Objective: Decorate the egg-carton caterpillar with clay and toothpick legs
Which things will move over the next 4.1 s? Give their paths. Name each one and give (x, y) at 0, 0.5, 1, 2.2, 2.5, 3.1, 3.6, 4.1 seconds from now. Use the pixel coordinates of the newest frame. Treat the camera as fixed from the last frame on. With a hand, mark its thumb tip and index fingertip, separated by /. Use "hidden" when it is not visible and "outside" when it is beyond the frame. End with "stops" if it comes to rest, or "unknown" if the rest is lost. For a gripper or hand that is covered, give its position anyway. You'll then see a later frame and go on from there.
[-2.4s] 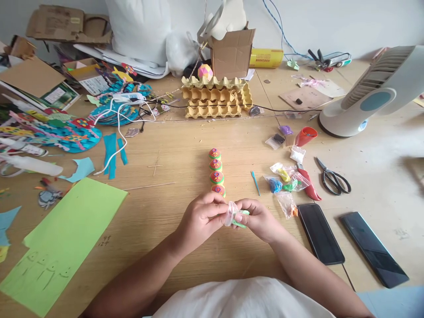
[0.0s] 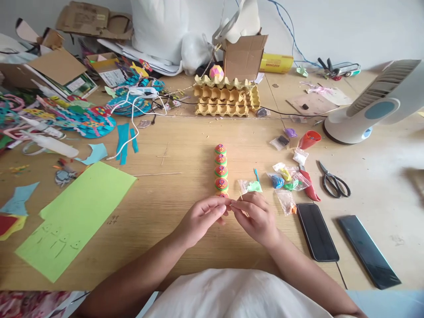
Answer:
wooden toothpick: (240, 200) (232, 204) (228, 205) (222, 206) (223, 206) (225, 209) (231, 214) (229, 221)
left hand: (225, 206)/(234, 202) (227, 209)/(228, 211) (226, 207)/(225, 212) (215, 198)/(220, 198) (216, 200)/(218, 203) (216, 202)/(223, 201) (224, 216)/(229, 213) (226, 221)/(231, 217)
right hand: (236, 206)/(230, 203) (230, 213)/(223, 208) (229, 212)/(222, 212) (222, 214)/(223, 213) (225, 213)/(229, 217) (231, 210)/(236, 223) (241, 214)/(246, 225) (237, 220)/(244, 231)

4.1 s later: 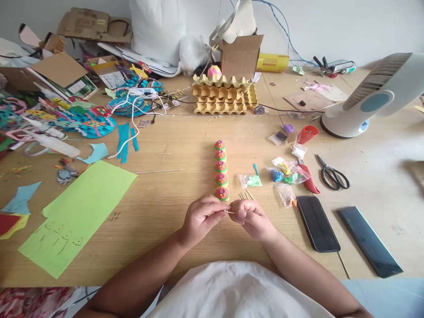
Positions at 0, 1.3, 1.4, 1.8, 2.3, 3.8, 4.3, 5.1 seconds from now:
wooden toothpick: (229, 212) (230, 209) (230, 209) (231, 209) (229, 210) (228, 206) (227, 202) (232, 201)
left hand: (226, 213)/(231, 209) (223, 208)/(228, 208) (223, 206)/(227, 210) (225, 209)/(227, 209) (223, 210)/(226, 209) (223, 206)/(226, 204) (218, 200)/(225, 197) (223, 200)/(223, 203)
right hand: (238, 210)/(244, 222) (237, 209)/(245, 219) (236, 208)/(244, 219) (236, 207)/(243, 218) (237, 205)/(242, 218) (235, 200)/(238, 213) (234, 200)/(238, 213) (238, 195)/(244, 208)

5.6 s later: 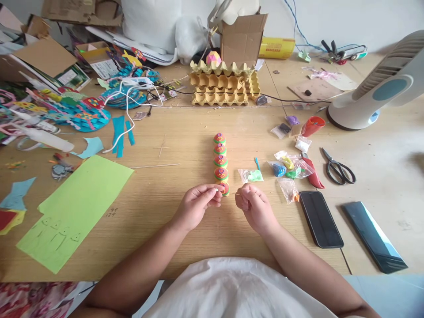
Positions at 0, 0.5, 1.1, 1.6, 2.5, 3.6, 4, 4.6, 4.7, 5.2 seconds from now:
wooden toothpick: (234, 193) (233, 196) (234, 197) (234, 200) (232, 202) (232, 202) (231, 203) (231, 202) (230, 201) (229, 197)
left hand: (216, 189)/(222, 189) (221, 194)/(217, 194) (217, 190)/(217, 192) (221, 195)/(219, 199) (222, 200)/(225, 201) (225, 202)/(227, 202) (224, 202)/(228, 202) (224, 202)/(226, 202) (223, 201)/(225, 202) (221, 200)/(225, 186)
right hand: (241, 188)/(248, 202) (240, 190)/(247, 204) (240, 190)/(246, 204) (241, 193)/(246, 208) (241, 196)/(246, 209) (241, 196)/(245, 210) (240, 197)/(244, 210) (237, 199)/(241, 211) (237, 200)/(240, 212) (233, 202)/(239, 213)

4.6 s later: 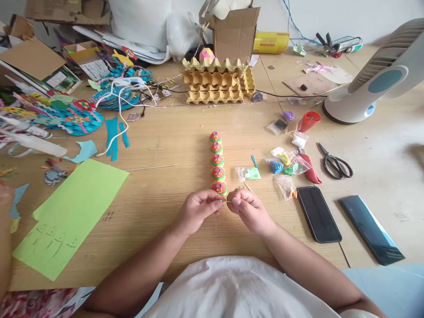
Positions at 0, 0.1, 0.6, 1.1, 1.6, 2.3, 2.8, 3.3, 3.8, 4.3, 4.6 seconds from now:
wooden toothpick: (227, 201) (226, 201) (225, 196) (223, 201) (217, 193) (201, 177) (198, 158) (202, 135) (203, 135) (205, 136) (207, 137)
small piece of light green clay: hidden hidden (220, 195) (213, 192) (207, 188) (192, 173) (187, 154) (196, 132) (196, 131) (199, 132) (201, 133)
left hand: (220, 202)/(222, 201) (220, 201)/(222, 201) (217, 199)/(221, 185) (220, 201)/(221, 198) (213, 192)/(213, 192) (198, 175)/(196, 176) (194, 154)/(191, 157) (202, 131)/(198, 135) (201, 131)/(199, 134) (203, 132)/(201, 135) (205, 133)/(203, 136)
right hand: (233, 198)/(238, 210) (232, 199)/(237, 211) (229, 201)/(235, 212) (227, 203)/(233, 214) (232, 194)/(231, 206) (242, 175)/(241, 178) (250, 161)/(253, 162) (229, 133)/(230, 133) (220, 141)/(218, 133) (220, 142)/(218, 137) (222, 145)/(220, 139)

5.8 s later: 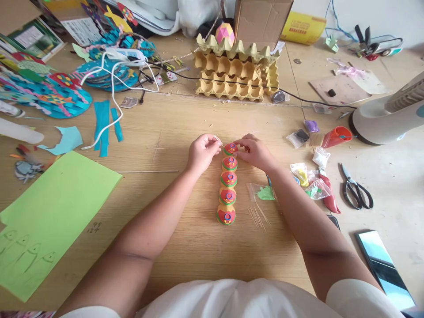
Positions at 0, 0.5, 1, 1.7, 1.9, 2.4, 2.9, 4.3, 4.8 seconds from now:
small clear bag of orange clay: (323, 247) (323, 247) (323, 247) (323, 247) (323, 247) (323, 247) (323, 247) (323, 247) (313, 248)
left hand: (222, 141)/(218, 142) (221, 140)/(218, 142) (223, 143)/(220, 143) (220, 144)/(220, 144) (221, 144)/(221, 144) (221, 145)/(222, 146) (221, 145)/(221, 145) (298, 243)/(308, 228) (309, 252)/(311, 251)

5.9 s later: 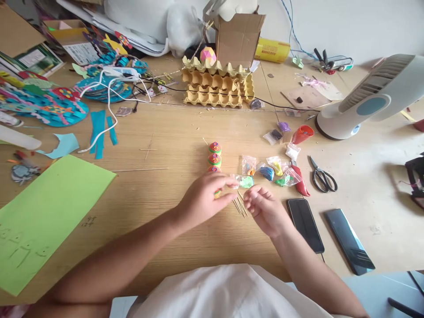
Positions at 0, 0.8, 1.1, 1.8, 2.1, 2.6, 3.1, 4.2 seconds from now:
wooden toothpick: hidden hidden (248, 203) (256, 195) (230, 211) (225, 213) (223, 222) (224, 216)
left hand: (236, 193)/(240, 185) (211, 201)/(214, 200) (210, 200)/(214, 200) (211, 201)/(215, 201) (215, 208)/(219, 208) (218, 214)/(215, 213) (223, 227)/(222, 223) (222, 229)/(228, 226)
right hand: (251, 191)/(253, 194) (252, 198)/(251, 199) (251, 200)/(250, 203) (256, 197)/(256, 199) (232, 213)/(233, 214) (227, 215)/(228, 218) (226, 222)/(218, 222) (224, 228)/(224, 229)

